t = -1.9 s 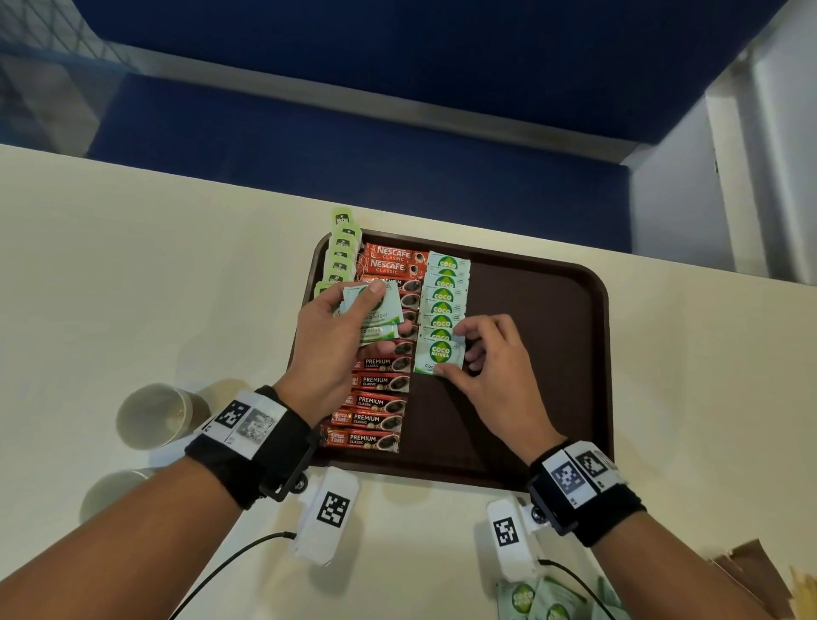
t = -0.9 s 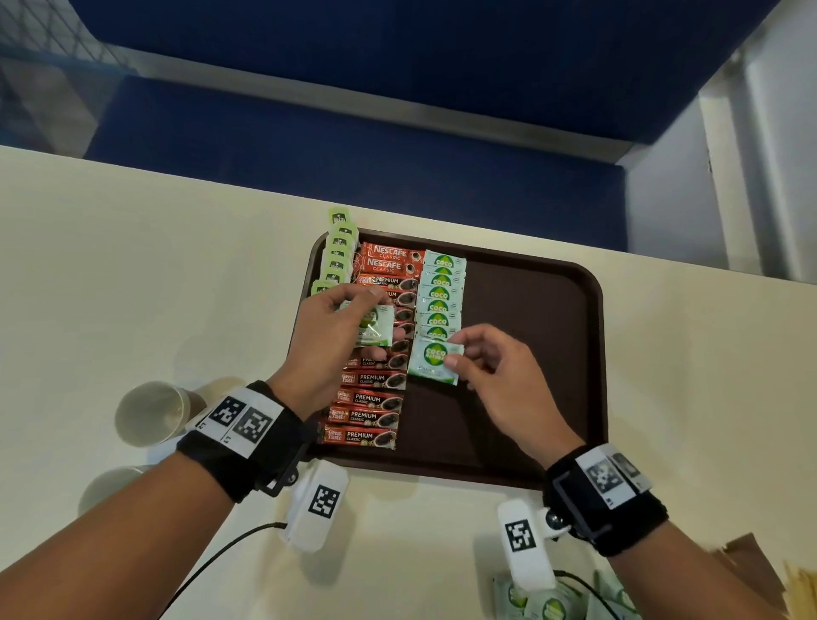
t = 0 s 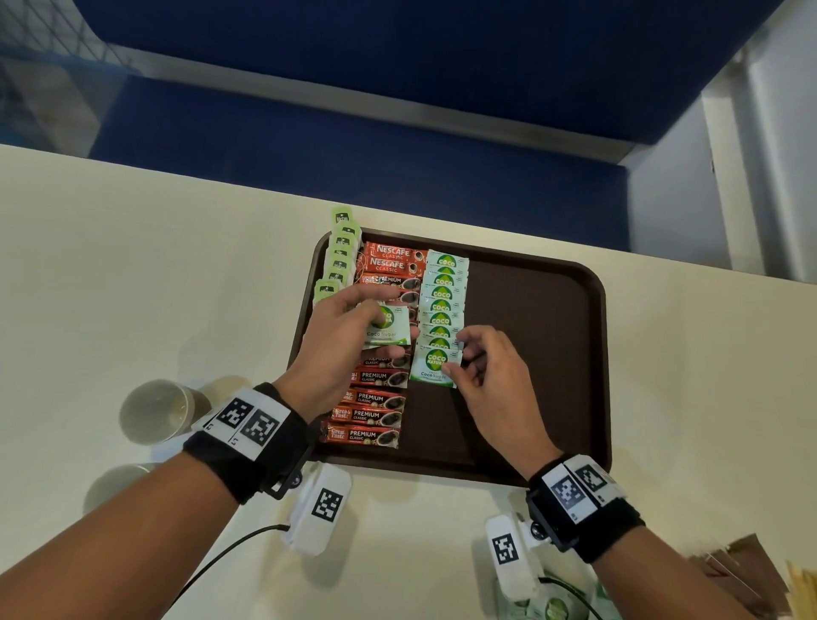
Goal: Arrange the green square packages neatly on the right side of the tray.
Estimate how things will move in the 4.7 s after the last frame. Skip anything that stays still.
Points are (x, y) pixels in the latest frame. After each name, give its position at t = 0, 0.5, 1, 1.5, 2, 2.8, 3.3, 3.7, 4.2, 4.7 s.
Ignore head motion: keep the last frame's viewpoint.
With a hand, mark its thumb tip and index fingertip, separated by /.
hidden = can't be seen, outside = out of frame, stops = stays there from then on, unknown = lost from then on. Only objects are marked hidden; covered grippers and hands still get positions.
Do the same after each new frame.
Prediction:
green square sugar packet: (389, 323) (414, 324) (440, 375) (435, 377) (436, 375) (436, 388) hidden hidden hidden hidden
small stack of green sugar packets: (386, 327) (381, 321) (371, 325) (382, 328) (395, 339) (442, 357) (435, 389) stops
left hand: (380, 317)/(400, 297) (414, 316)/(399, 279) (372, 316)/(385, 297) (388, 314)/(390, 297) (402, 327)/(397, 310) (429, 361)/(420, 355) (419, 385)/(410, 378) (423, 375)/(407, 377) (419, 374)/(404, 379) (532, 464)/(533, 462)
right hand: (446, 365)/(458, 341) (453, 324)/(460, 319) (461, 365)/(457, 365) (455, 365)/(461, 363) (454, 364)/(463, 359) (466, 352)/(459, 346) (453, 387)/(461, 372) (452, 382)/(467, 371) (452, 382)/(470, 372) (639, 481)/(644, 474)

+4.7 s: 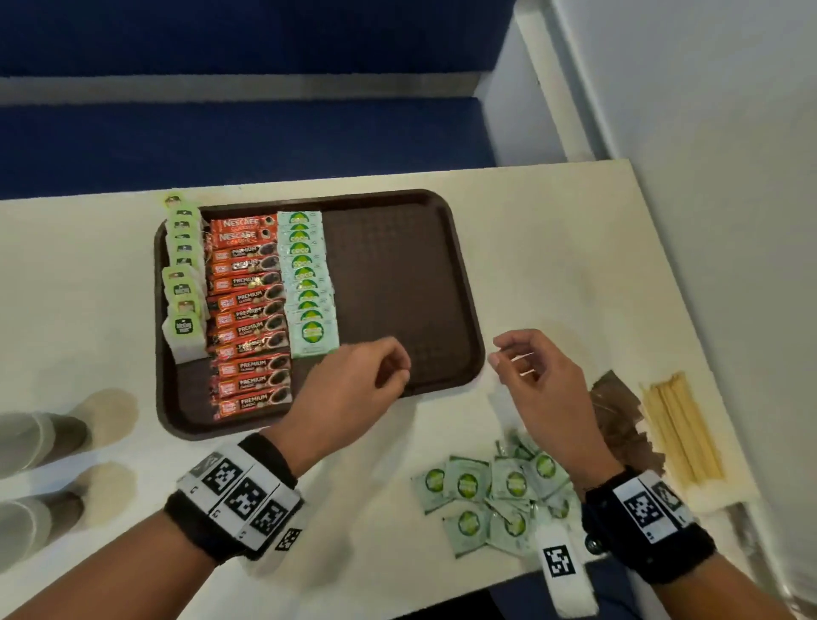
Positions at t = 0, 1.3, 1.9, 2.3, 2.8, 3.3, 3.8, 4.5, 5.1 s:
handful of green sugar packets: (526, 473) (572, 461) (565, 444) (561, 437) (589, 421) (420, 370) (294, 398) (190, 363) (206, 357)
green square sugar packet: hidden hidden hidden hidden hidden (438, 343) (338, 368) (314, 340) (312, 344)
left hand: (407, 371)/(409, 369) (548, 470)/(543, 426) (524, 436)/(534, 430) (534, 426)/(533, 404) (539, 388)/(531, 367) (434, 355)/(437, 338) (344, 377)/(339, 358) (235, 333)/(229, 317) (249, 328)/(239, 311)
right hand: (496, 355)/(498, 348) (541, 492)/(554, 482) (532, 449)/(546, 435) (536, 434)/(543, 420) (565, 417)/(579, 398) (440, 365)/(421, 350) (357, 353)/(347, 341) (342, 342)/(340, 328) (338, 343)/(344, 318)

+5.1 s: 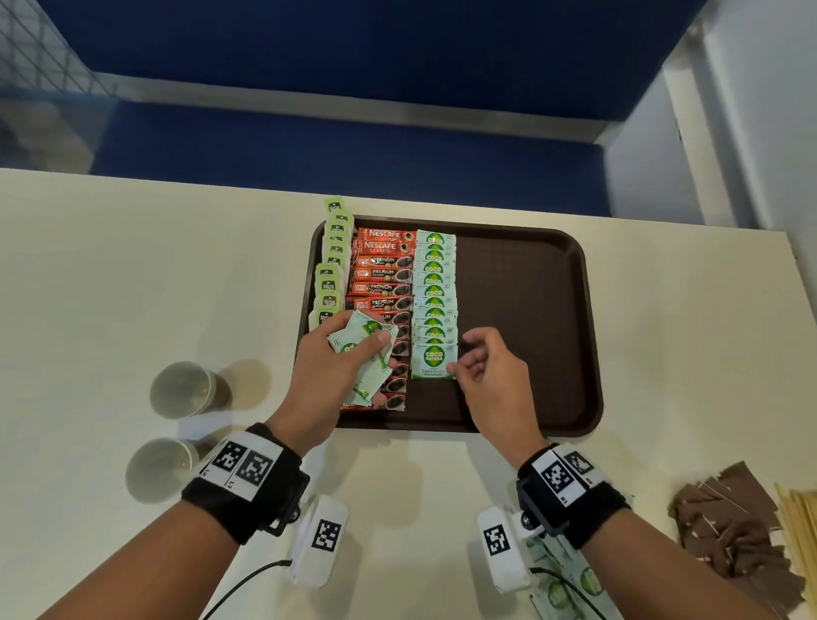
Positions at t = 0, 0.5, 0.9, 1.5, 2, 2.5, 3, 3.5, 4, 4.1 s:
handful of green sugar packets: (365, 354) (384, 364) (395, 361) (390, 355) (369, 350) (370, 354) (397, 366) (387, 372) (369, 351) (371, 351)
green square sugar packet: hidden hidden (426, 328) (447, 321) (434, 371) (432, 371) (440, 382) (440, 382) hidden hidden
green square sugar packet: hidden hidden hidden hidden hidden hidden (407, 349) (432, 360) (438, 393) (436, 390)
left hand: (390, 333)/(380, 316) (398, 330)/(406, 320) (418, 335)/(410, 324) (408, 329)/(406, 317) (384, 323)/(379, 312) (385, 325)/(380, 315) (413, 323)/(416, 330) (426, 355)/(426, 340) (395, 323)/(395, 314) (396, 323)/(396, 313)
right hand: (452, 363)/(463, 340) (433, 333)/(439, 324) (444, 333)/(441, 333) (466, 333)/(459, 331) (450, 367)/(460, 365) (448, 365)/(465, 358) (419, 346)/(426, 345) (450, 345)/(449, 344) (459, 391)/(462, 399) (457, 387)/(462, 396)

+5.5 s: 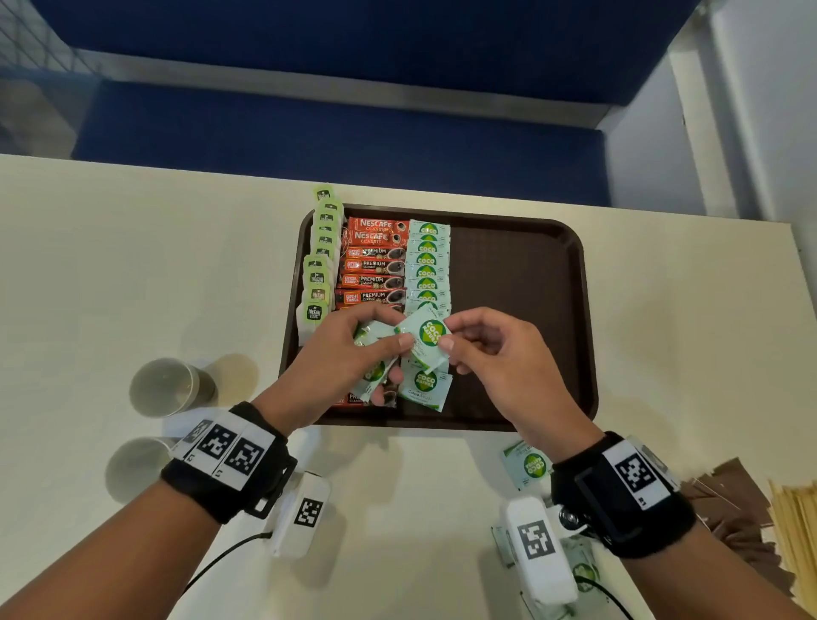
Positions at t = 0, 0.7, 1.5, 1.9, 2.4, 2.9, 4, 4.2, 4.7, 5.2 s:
handful of green sugar packets: (371, 359) (359, 355) (360, 356) (366, 360) (378, 354) (385, 356) (362, 354) (360, 354) (375, 296) (380, 251)
green square sugar packet: (426, 336) (427, 389) (428, 384) (426, 388) (427, 392) (427, 392) hidden hidden hidden hidden
green square sugar packet: hidden hidden hidden hidden (390, 362) (406, 374) (422, 395) stops
green square sugar packet: hidden hidden hidden hidden hidden hidden hidden hidden (381, 294) (453, 197)
left hand: (407, 340)/(404, 330) (387, 335)/(391, 327) (391, 336)/(393, 328) (383, 335)/(395, 329) (402, 338)/(395, 317) (416, 347)/(407, 345) (389, 333)/(381, 332) (389, 332)/(381, 332) (382, 296)/(385, 271) (402, 230)/(396, 225)
right hand: (443, 340)/(445, 328) (447, 383)/(444, 378) (434, 398)/(440, 358) (434, 402)/(442, 365) (442, 367)/(456, 349) (451, 339)/(448, 335) (435, 387)/(425, 378) (431, 389)/(423, 379) (447, 314)/(447, 306) (472, 208)/(466, 199)

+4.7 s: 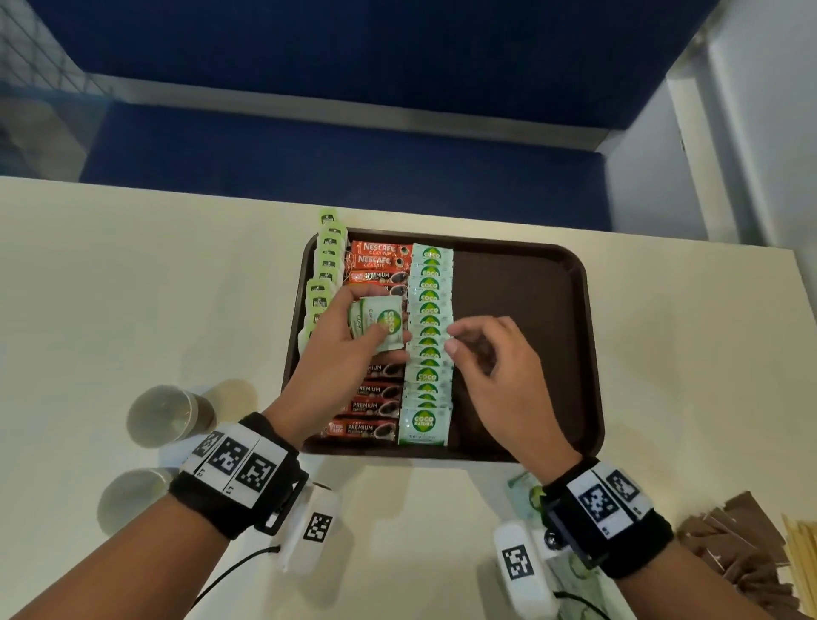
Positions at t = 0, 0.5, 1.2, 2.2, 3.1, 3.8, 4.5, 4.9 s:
handful of green sugar packets: (378, 322) (384, 277) (377, 286) hidden hidden hidden hidden hidden
green square sugar packet: (384, 321) (457, 223) (435, 234) (443, 221) hidden hidden hidden hidden
green square sugar packet: hidden (384, 277) (377, 287) (424, 239) (436, 243) stops
pile of green sugar packets: (564, 556) (564, 556) (564, 556) (564, 556) (564, 556) (564, 556) (564, 556) (570, 577)
left hand: (385, 322)/(388, 297) (405, 256)/(400, 251) (397, 269)/(392, 264) (415, 224)/(416, 218) (422, 239)/(414, 234) (416, 240)/(410, 235) (606, 421)/(616, 421) (560, 540)/(565, 505)
right hand: (451, 341)/(450, 333) (475, 234)/(469, 225) (455, 225)/(444, 223) (438, 262)/(435, 262) (457, 247)/(460, 250) (454, 254)/(459, 254) (626, 411)/(620, 401) outside/(641, 537)

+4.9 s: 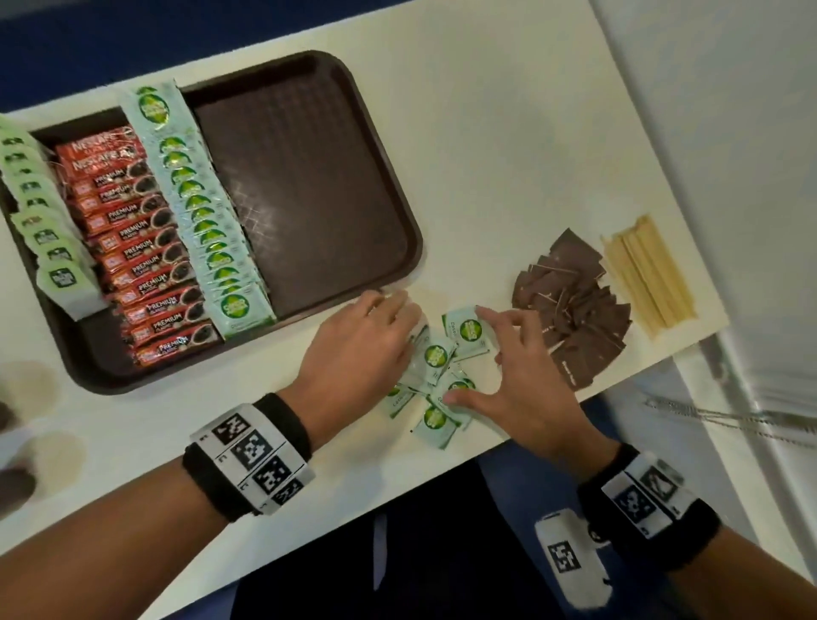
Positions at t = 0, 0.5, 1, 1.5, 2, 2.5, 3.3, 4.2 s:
pile of green sugar packets: (438, 373) (442, 366) (429, 354) (428, 364) (426, 353) (424, 322) (380, 283) (267, 245)
green square sugar packet: hidden hidden hidden hidden hidden hidden (414, 356) (402, 259)
left hand: (406, 348)/(406, 318) (416, 410)/(406, 318) (412, 415)/(402, 311) (414, 385)/(412, 319) (422, 359)/(421, 317) (433, 317)/(437, 288) (391, 271)/(382, 246) (288, 234)/(271, 209)
right hand: (446, 397)/(476, 312) (431, 411)/(482, 320) (419, 392)/(462, 306) (422, 373)/(431, 340) (432, 357)/(429, 337) (430, 337)/(445, 300) (449, 279)/(447, 260) (400, 261)/(395, 248)

